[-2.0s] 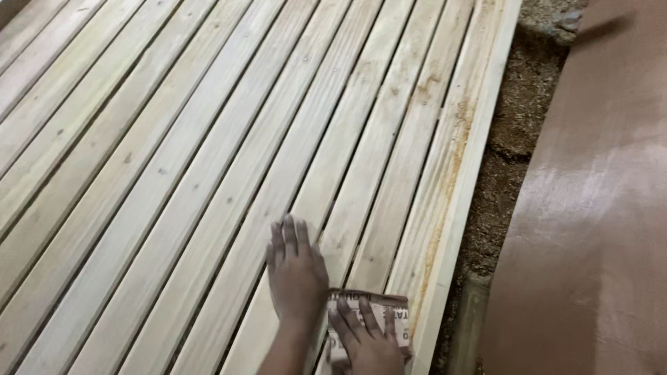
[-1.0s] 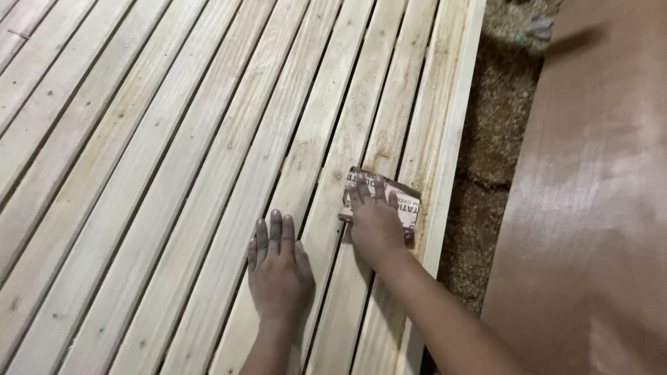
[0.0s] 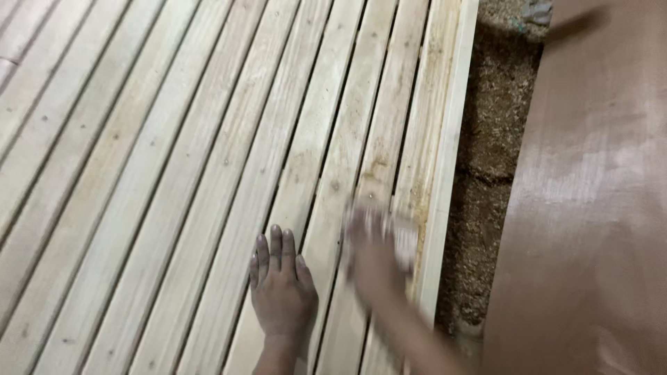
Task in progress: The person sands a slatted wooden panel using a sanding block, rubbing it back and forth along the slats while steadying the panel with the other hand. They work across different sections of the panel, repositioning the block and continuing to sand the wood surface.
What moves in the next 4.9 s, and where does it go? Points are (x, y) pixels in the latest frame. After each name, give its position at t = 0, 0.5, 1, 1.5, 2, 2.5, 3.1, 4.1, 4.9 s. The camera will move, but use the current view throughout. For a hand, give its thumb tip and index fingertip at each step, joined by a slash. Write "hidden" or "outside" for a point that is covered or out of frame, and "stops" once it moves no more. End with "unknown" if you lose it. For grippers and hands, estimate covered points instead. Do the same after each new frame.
folded sandpaper with printed backing: (380, 240) (372, 271) (374, 296) (372, 263) outside outside (293, 324) (298, 313) (356, 204)
left hand: (298, 259)/(284, 231) (299, 257)/(285, 230) (300, 256)/(286, 229) (299, 249)/(288, 222) outside/(314, 362) outside/(285, 374) (326, 323)/(327, 299) (335, 307)/(335, 284) (393, 210)/(384, 214)
right hand: (349, 251)/(356, 225) (341, 282)/(344, 239) (345, 305)/(333, 262) (336, 295)/(343, 242) outside (396, 273)/(445, 244) (413, 244)/(445, 243) (408, 254)/(439, 254) (406, 259)/(431, 260)

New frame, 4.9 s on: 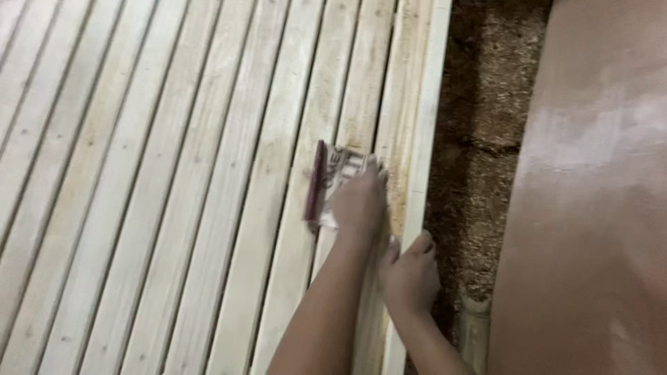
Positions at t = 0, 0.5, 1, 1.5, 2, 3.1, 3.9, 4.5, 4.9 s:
folded sandpaper with printed backing: (342, 187) (336, 173) (322, 188) (328, 195) (330, 187) (297, 254) (290, 318) (298, 314) outside
left hand: (380, 191)/(372, 196) (372, 188)/(373, 174) (357, 196)/(357, 183) (362, 200)/(364, 178) (366, 196)/(364, 190) (343, 259)/(342, 240) (335, 328)/(339, 306) (340, 315)/(342, 295) outside/(344, 350)
right hand: (395, 241)/(422, 240) (392, 245)/(422, 243) (392, 244)/(424, 238) (393, 245)/(421, 242) (393, 245)/(422, 241) (370, 252)/(386, 219) (371, 303)/(385, 266) (375, 297)/(388, 264) (381, 303)/(382, 272)

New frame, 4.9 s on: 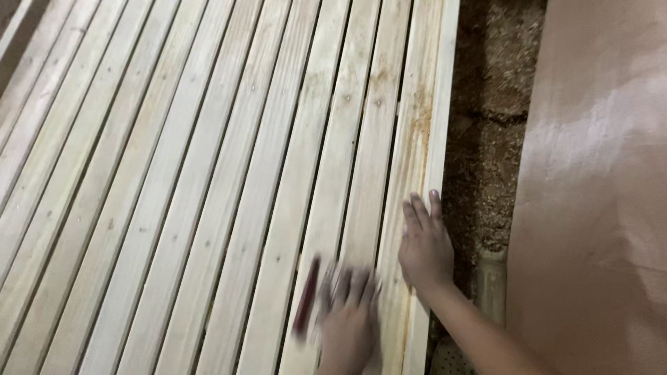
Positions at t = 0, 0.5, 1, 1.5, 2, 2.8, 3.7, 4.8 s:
folded sandpaper with printed backing: (331, 299) (334, 315) (314, 361) (314, 340) (325, 307) (303, 321) (316, 302) (305, 335)
left hand: (372, 302)/(373, 277) (373, 311)/(370, 290) (359, 359)/(354, 335) (358, 337)/(352, 311) (362, 308)/(359, 281) (345, 312)/(342, 287) (359, 313)/(355, 291) (343, 336)/(336, 311)
right hand: (407, 229)/(408, 202) (407, 235)/(404, 203) (403, 234)/(399, 203) (396, 272)/(392, 236) (406, 273)/(398, 237) (402, 269)/(398, 235) (402, 256)/(398, 225) (405, 284)/(398, 249)

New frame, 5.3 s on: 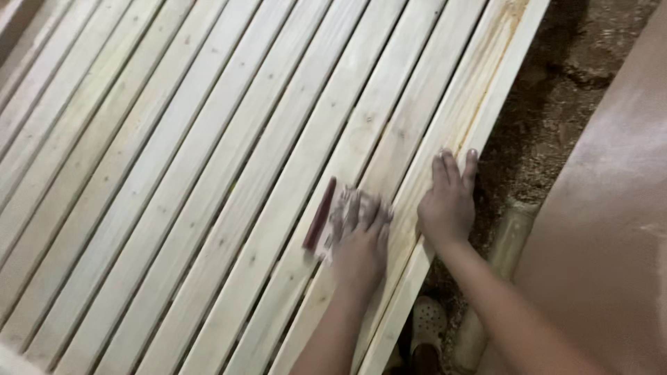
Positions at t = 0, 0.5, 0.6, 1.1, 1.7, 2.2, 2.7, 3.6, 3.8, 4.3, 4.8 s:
folded sandpaper with printed backing: (344, 223) (361, 247) (342, 291) (356, 258) (396, 174) (373, 210) (360, 232) (374, 210) (346, 261) (437, 87) (424, 112)
left hand: (381, 235)/(379, 216) (398, 272)/(401, 257) (385, 309)/(388, 286) (397, 282)/(405, 258) (436, 190)/(447, 164) (415, 222)/(419, 199) (400, 251)/(406, 233) (413, 240)/(419, 216) (377, 254)/(377, 231) (478, 97)/(484, 79) (462, 125)/(465, 108)
right hand: (437, 188)/(438, 158) (441, 182)/(437, 157) (438, 183)/(437, 157) (435, 185)/(440, 152) (440, 180)/(458, 150) (423, 202)/(439, 157) (432, 186)/(445, 145) (443, 177)/(479, 131) (454, 136)/(488, 102) (465, 135)/(486, 112) (483, 81)/(508, 58)

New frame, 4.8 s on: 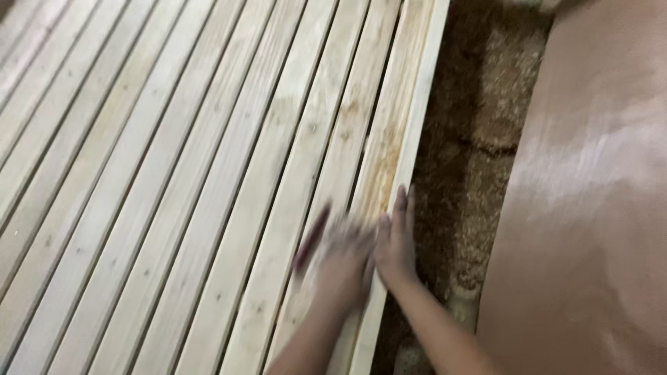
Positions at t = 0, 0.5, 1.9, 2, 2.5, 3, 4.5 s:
folded sandpaper with printed backing: (333, 246) (325, 269) (300, 329) (301, 317) (313, 268) (335, 231) (336, 236)
left hand: (372, 258)/(374, 234) (359, 286)/(366, 271) (346, 335)/(351, 312) (348, 327)/(352, 305) (359, 276)/(361, 252) (379, 235)/(379, 214) (367, 254)/(384, 226)
right hand: (382, 212)/(402, 184) (391, 218)/(406, 191) (388, 189)/(406, 161) (392, 166)/(409, 142) (403, 165)/(417, 141) (403, 175)/(416, 153) (407, 175)/(422, 152)

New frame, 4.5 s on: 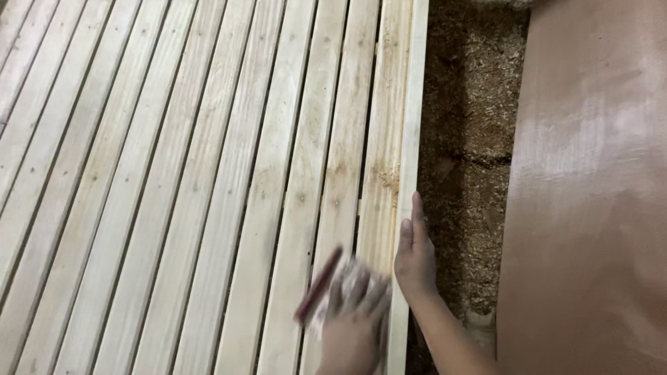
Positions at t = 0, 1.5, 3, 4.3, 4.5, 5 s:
folded sandpaper with printed backing: (340, 295) (350, 202) (363, 86) (353, 165) (346, 239) (346, 230)
left hand: (375, 310)/(388, 277) (392, 215)/(392, 195) (402, 87)/(401, 76) (394, 174)/(392, 154) (393, 247)/(393, 223) (392, 246)/(395, 220)
right hand: (405, 222)/(417, 194) (405, 209)/(413, 190) (415, 78)/(417, 87) (414, 138)/(414, 144) (409, 166)/(414, 167) (412, 158)/(416, 153)

